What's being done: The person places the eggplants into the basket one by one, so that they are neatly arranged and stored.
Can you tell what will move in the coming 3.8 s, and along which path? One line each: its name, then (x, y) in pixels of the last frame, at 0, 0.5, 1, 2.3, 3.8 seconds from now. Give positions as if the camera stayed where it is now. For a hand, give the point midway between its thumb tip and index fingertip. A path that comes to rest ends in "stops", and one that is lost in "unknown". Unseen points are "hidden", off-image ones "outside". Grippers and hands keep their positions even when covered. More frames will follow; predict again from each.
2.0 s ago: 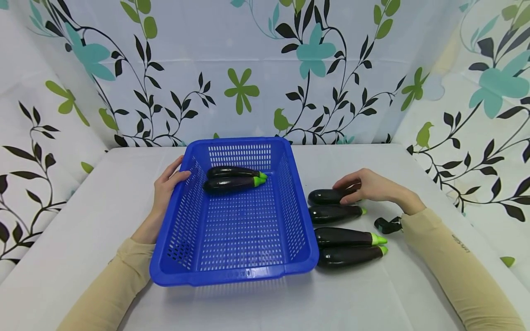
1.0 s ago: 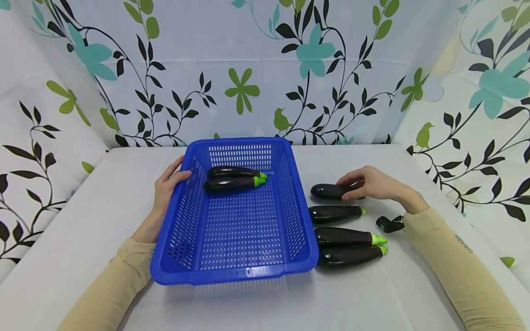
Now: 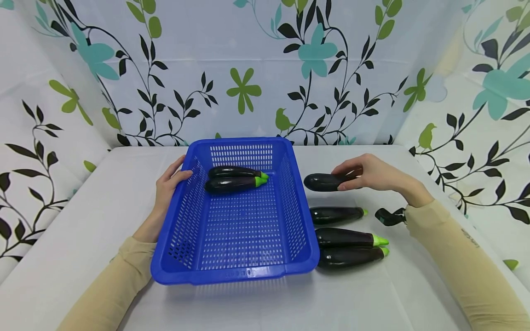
dark purple eggplant with green stem: (330, 182) (327, 166) (311, 161) (256, 158) (224, 176)
right hand: (331, 181) (328, 166) (313, 160) (259, 158) (225, 174)

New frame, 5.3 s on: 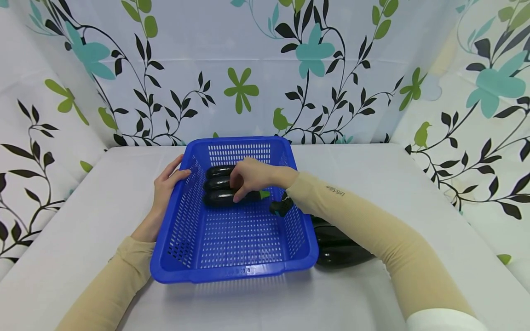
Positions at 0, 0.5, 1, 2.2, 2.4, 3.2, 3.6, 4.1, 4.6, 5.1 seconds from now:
dark purple eggplant with green stem: (318, 221) (318, 221) (318, 221) (318, 221) (318, 221) (318, 221) (318, 221) (318, 221) (337, 210) (337, 211)
right hand: (229, 195) (229, 190) (227, 186) (255, 163) (266, 162) (317, 191) (330, 202) (335, 205) (336, 210) (336, 210)

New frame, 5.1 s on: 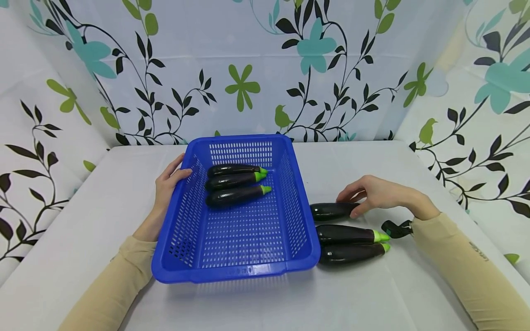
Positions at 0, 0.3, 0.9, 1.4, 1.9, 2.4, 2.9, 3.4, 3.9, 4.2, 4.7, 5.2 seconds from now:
dark purple eggplant with green stem: (336, 211) (336, 211) (336, 211) (337, 210) (337, 206) (341, 193) (339, 185) (325, 181) (310, 180) (300, 179) (279, 177) (250, 173)
right hand: (338, 209) (339, 210) (339, 209) (340, 209) (342, 205) (348, 193) (348, 184) (333, 179) (319, 178) (310, 177) (289, 174) (261, 169)

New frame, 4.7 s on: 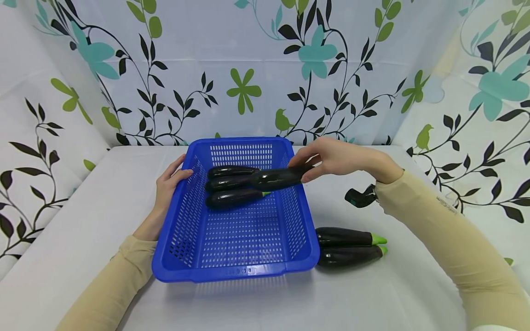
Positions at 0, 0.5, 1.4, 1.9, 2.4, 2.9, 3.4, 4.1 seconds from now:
dark purple eggplant with green stem: (281, 178) (252, 174) (230, 193) (227, 203) (232, 210) stops
right hand: (290, 176) (262, 171) (234, 188) (232, 200) (236, 207) (237, 205) (234, 195) (247, 187)

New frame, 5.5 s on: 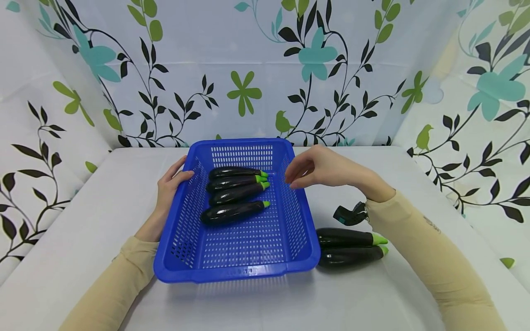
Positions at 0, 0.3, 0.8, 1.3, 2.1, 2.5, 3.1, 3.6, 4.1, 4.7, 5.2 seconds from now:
dark purple eggplant with green stem: (349, 238) (349, 238) (349, 238) (349, 238) (349, 238) (355, 237) (355, 240) (358, 241) (360, 238) (360, 228) (359, 207)
right hand: (285, 183) (300, 185) (319, 198) (331, 209) (330, 227) (328, 232) (328, 237) (329, 234) (330, 232) (335, 221) (334, 198)

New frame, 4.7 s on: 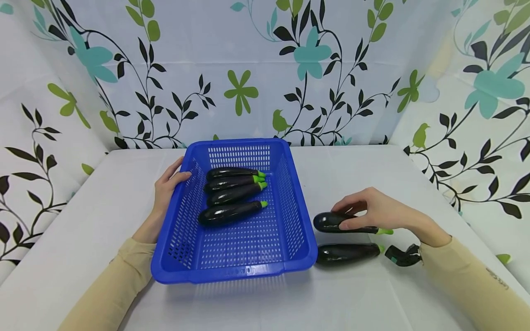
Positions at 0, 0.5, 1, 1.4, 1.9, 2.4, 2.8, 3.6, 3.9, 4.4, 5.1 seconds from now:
dark purple eggplant with green stem: (349, 223) (348, 201) (319, 187) (290, 183) (250, 190) (235, 211) (231, 220) (233, 232) (233, 234) (233, 233) (233, 241)
right hand: (332, 220) (331, 196) (301, 181) (271, 180) (230, 189) (213, 211) (210, 221) (211, 233) (213, 234) (213, 231) (213, 222)

